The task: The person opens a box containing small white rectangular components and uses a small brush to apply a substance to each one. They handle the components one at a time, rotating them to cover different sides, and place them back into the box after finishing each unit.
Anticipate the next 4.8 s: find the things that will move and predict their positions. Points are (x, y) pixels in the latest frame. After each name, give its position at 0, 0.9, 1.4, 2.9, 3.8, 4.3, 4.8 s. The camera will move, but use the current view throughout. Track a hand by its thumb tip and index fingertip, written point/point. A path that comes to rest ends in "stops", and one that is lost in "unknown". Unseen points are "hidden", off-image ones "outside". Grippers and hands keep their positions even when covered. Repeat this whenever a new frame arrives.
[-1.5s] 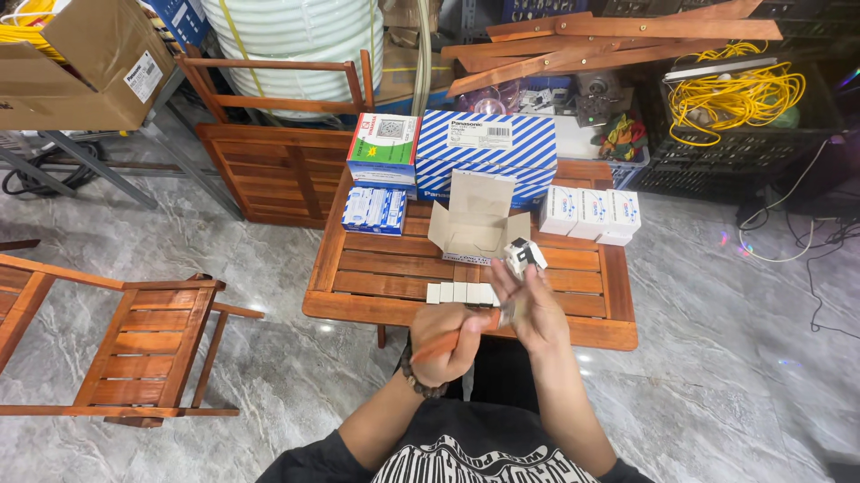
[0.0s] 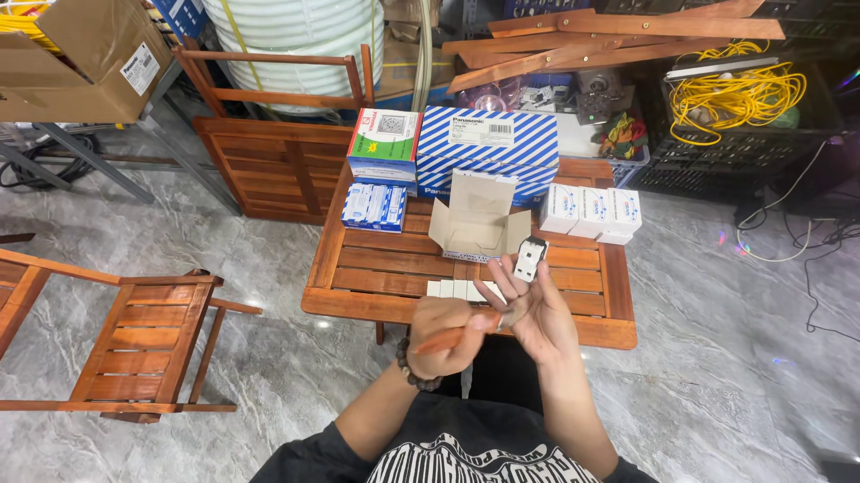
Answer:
small wooden-handled brush: (464, 333) (400, 272) stops
white and black switch module: (531, 259) (536, 239) (513, 252) (497, 269) stops
left hand: (479, 317)/(485, 322) (399, 293)/(407, 271) (485, 290)/(475, 228) (503, 281)/(502, 244) (499, 285)/(501, 250) stops
right hand: (543, 262)/(513, 262) (553, 232)/(525, 214) (524, 238)/(490, 234) (501, 256)/(497, 236) (504, 257)/(496, 236) (489, 287)/(490, 242) (505, 256)/(494, 244)

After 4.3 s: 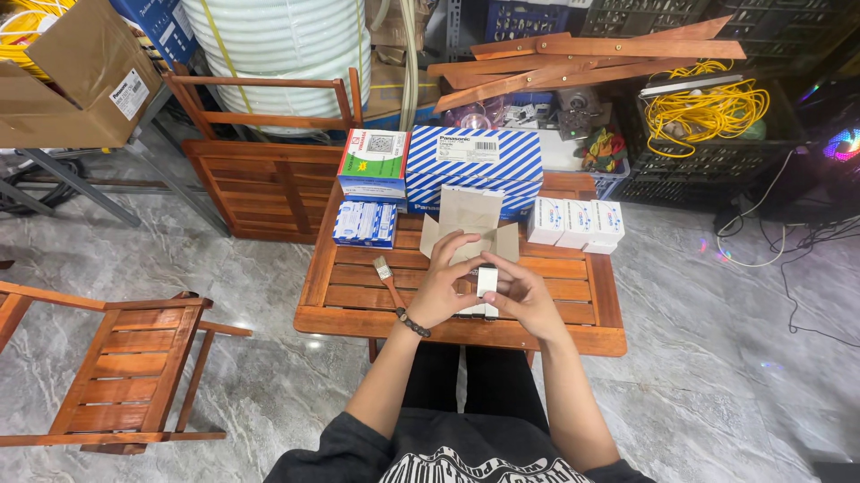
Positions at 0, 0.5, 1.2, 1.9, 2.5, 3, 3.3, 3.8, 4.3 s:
white and black switch module: (486, 282) (491, 284) (491, 268) (452, 233) (447, 233) stops
white and black switch module: (427, 306) (427, 306) (427, 306) (427, 306) (427, 306) (427, 306) (427, 306) (426, 305) (479, 284)
left hand: (492, 297)/(492, 257) (494, 301)/(493, 260) (496, 294)/(484, 236) (449, 251)/(453, 227) (445, 250)/(443, 230) (450, 248)/(443, 213) (446, 279)/(439, 257) (432, 324)/(433, 276) (485, 305)/(486, 250)
right hand: (483, 298)/(483, 254) (497, 267)/(487, 256) (479, 286)/(491, 245) (457, 283)/(464, 265) (461, 281)/(470, 268) (464, 281)/(471, 261) (487, 305)/(492, 282) (493, 307)/(499, 285) (491, 277)/(474, 278)

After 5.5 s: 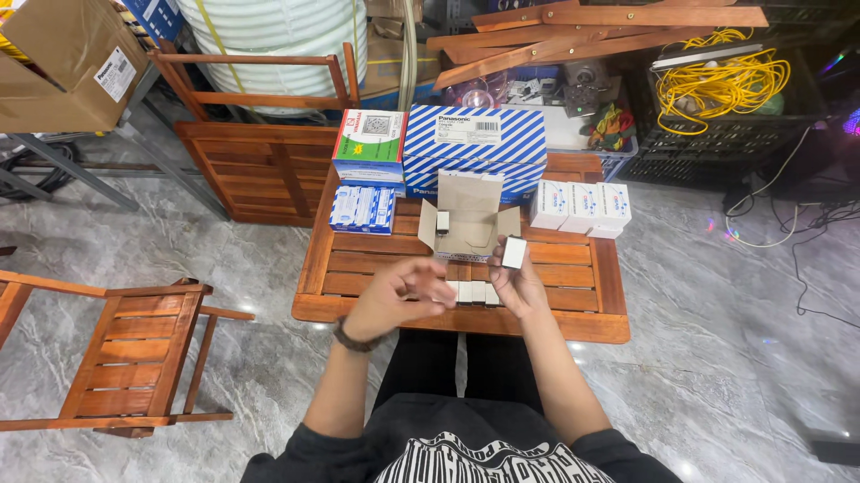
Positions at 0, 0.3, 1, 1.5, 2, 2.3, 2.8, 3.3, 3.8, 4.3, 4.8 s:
small wooden-handled brush: (419, 295) (452, 300) (482, 292) (481, 287) (476, 289) (446, 274) (456, 287) (462, 289) (473, 296) (461, 304) (465, 296)
left hand: (444, 310)/(447, 269) (469, 296)/(466, 290) (496, 283)/(491, 287) (495, 279)/(490, 280) (492, 282)/(483, 283) (457, 261)/(463, 268) (462, 270)/(469, 284) (467, 277)/(468, 278) (489, 285)/(476, 300) (479, 289)/(471, 306) (478, 279)/(482, 281)
right hand: (525, 246)/(499, 235) (523, 246)/(499, 233) (514, 247)/(499, 243) (504, 252)/(499, 243) (510, 246)/(502, 241) (514, 244)/(497, 237) (509, 245)/(491, 252) (517, 245)/(504, 249) (522, 241)/(507, 242) (527, 242)/(515, 245) (521, 239)/(502, 249)

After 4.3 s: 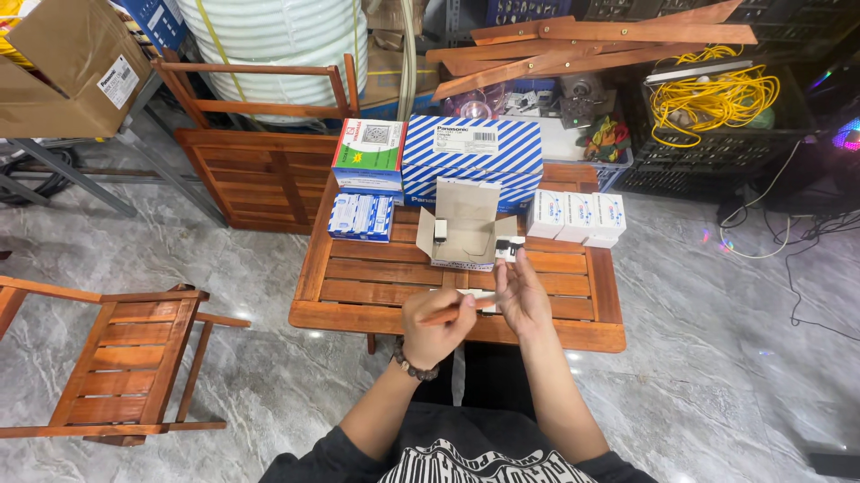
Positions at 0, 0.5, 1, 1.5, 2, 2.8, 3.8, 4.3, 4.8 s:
small wooden-handled brush: (457, 311) (461, 304) (453, 313) (462, 307) (458, 318) (448, 317) (443, 297) (445, 293) (435, 287)
white and black switch module: (509, 248) (511, 247) (509, 251) (501, 259) (505, 260) (510, 261) stops
left hand: (474, 297)/(466, 314) (473, 287)/(477, 289) (468, 295)/(464, 315) (476, 281)/(476, 283) (473, 299)/(462, 327) (454, 304)/(470, 298) (459, 282)/(455, 294) (459, 276)/(455, 294) (435, 279)/(449, 277)
right hand: (523, 252)/(510, 254) (516, 248)/(498, 258) (507, 262)/(502, 255) (520, 261)/(502, 256) (517, 260)/(508, 257) (517, 252)/(501, 256) (530, 253)/(509, 258) stops

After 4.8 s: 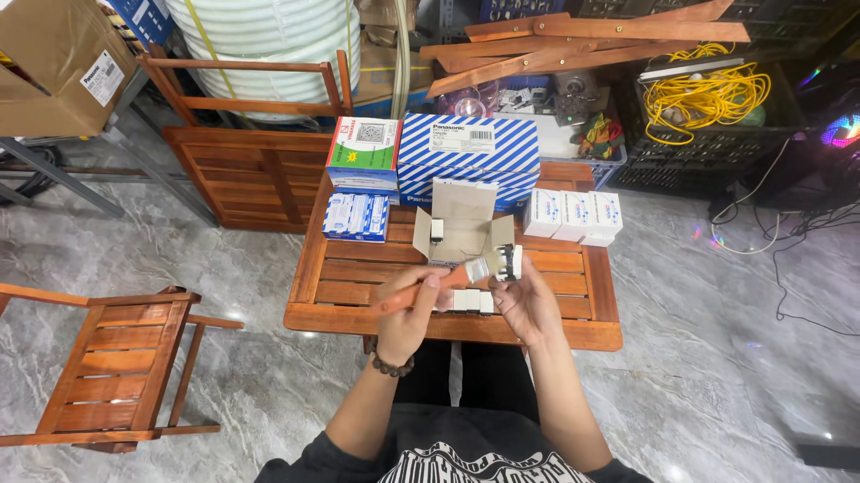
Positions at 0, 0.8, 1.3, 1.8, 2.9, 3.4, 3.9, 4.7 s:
small wooden-handled brush: (433, 286) (459, 321) (445, 312) (454, 321) (454, 307) (446, 307) (446, 298) (455, 318)
left hand: (433, 277)/(447, 275) (474, 296)/(484, 292) (454, 295)/(466, 283) (473, 303)/(483, 310) (464, 291)/(474, 296) (464, 293)/(472, 296) (464, 285)/(464, 291) (471, 300)/(479, 308)
right hand: (528, 254)/(505, 258) (527, 258)/(505, 261) (527, 258)/(504, 259) (526, 255)/(498, 258) (505, 269)/(492, 256) (521, 260)/(506, 256) stops

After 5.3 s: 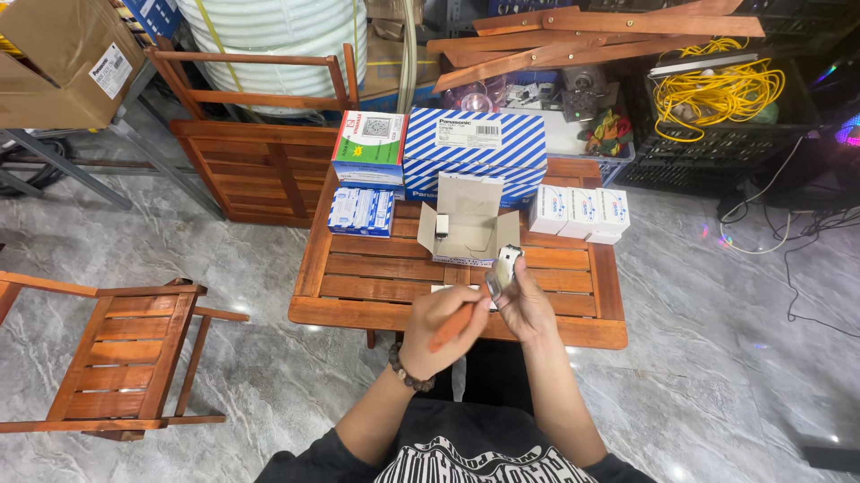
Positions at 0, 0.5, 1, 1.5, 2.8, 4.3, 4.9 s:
small wooden-handled brush: (469, 311) (452, 301) (422, 282) (475, 328) (437, 300) (447, 303) (439, 312)
left hand: (489, 300)/(485, 303) (469, 291)/(471, 294) (444, 266)/(437, 257) (492, 316)/(491, 319) (445, 281)/(447, 297) (456, 284)/(452, 305) (462, 286)/(451, 312)
right hand: (519, 258)/(503, 261) (520, 261)/(504, 263) (526, 262)/(507, 260) (531, 258)/(506, 256) (538, 256)/(521, 250) (541, 268)/(521, 264) (533, 269)/(526, 251)

